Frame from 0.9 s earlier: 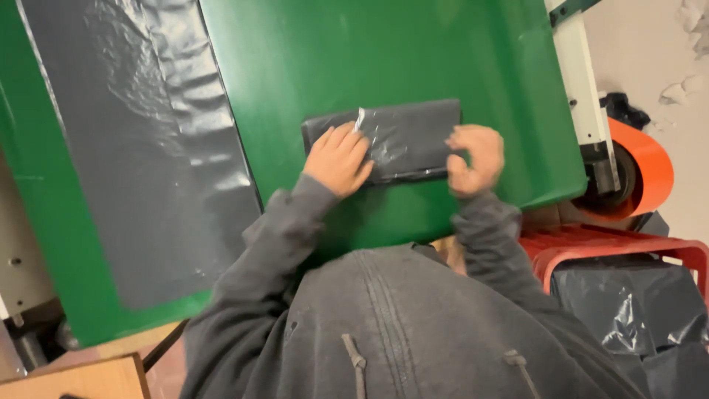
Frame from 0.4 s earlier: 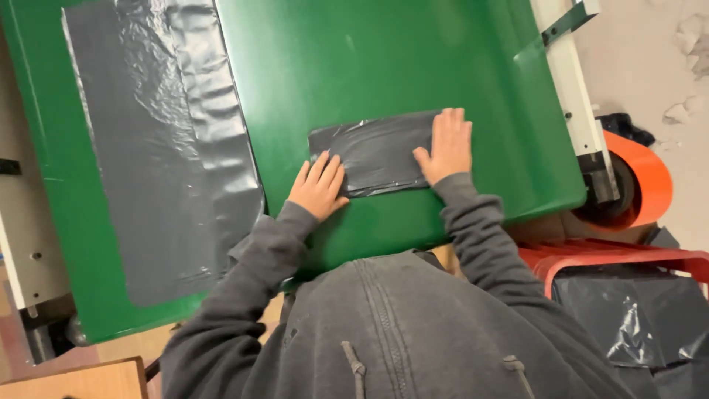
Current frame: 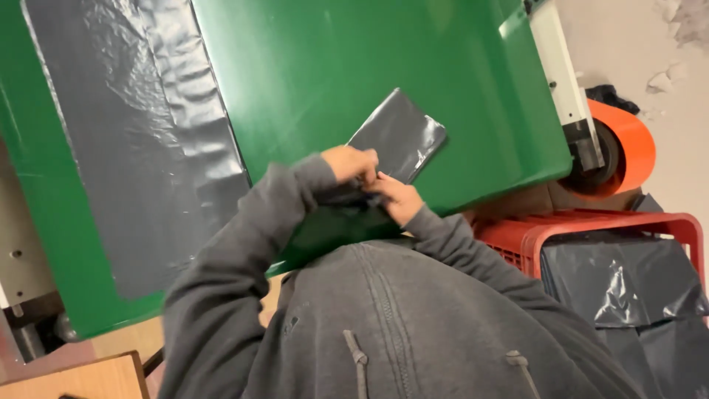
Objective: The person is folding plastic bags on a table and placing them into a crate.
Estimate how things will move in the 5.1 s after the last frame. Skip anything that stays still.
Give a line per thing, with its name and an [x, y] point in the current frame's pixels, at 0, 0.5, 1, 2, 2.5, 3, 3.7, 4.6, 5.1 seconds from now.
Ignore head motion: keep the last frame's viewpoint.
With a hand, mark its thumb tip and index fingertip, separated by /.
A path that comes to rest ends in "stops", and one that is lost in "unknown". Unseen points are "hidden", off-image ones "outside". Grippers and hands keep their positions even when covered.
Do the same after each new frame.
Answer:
dark gray plastic bag: [390, 144] [376, 150] [374, 161] [335, 156] stops
dark gray plastic bag: [138, 133] [138, 133] [75, 161] [90, 147] [194, 152] [183, 130] [176, 143] [178, 165] [223, 166]
left hand: [371, 160]/[370, 185] [350, 137]/[337, 139] [222, 174]/[184, 138] [123, 243]/[118, 234] [157, 118]/[151, 114] [141, 106]/[120, 93] [88, 117]/[154, 124] [156, 222]/[147, 215] [206, 156]/[192, 155]
right hand: [376, 201]/[374, 190] [399, 158]/[408, 151] [345, 170]/[359, 132] [244, 227]/[229, 222] [290, 127]/[296, 121] [263, 108]/[267, 89] [253, 153]/[234, 125] [184, 211]/[171, 195] [257, 181]/[261, 178]

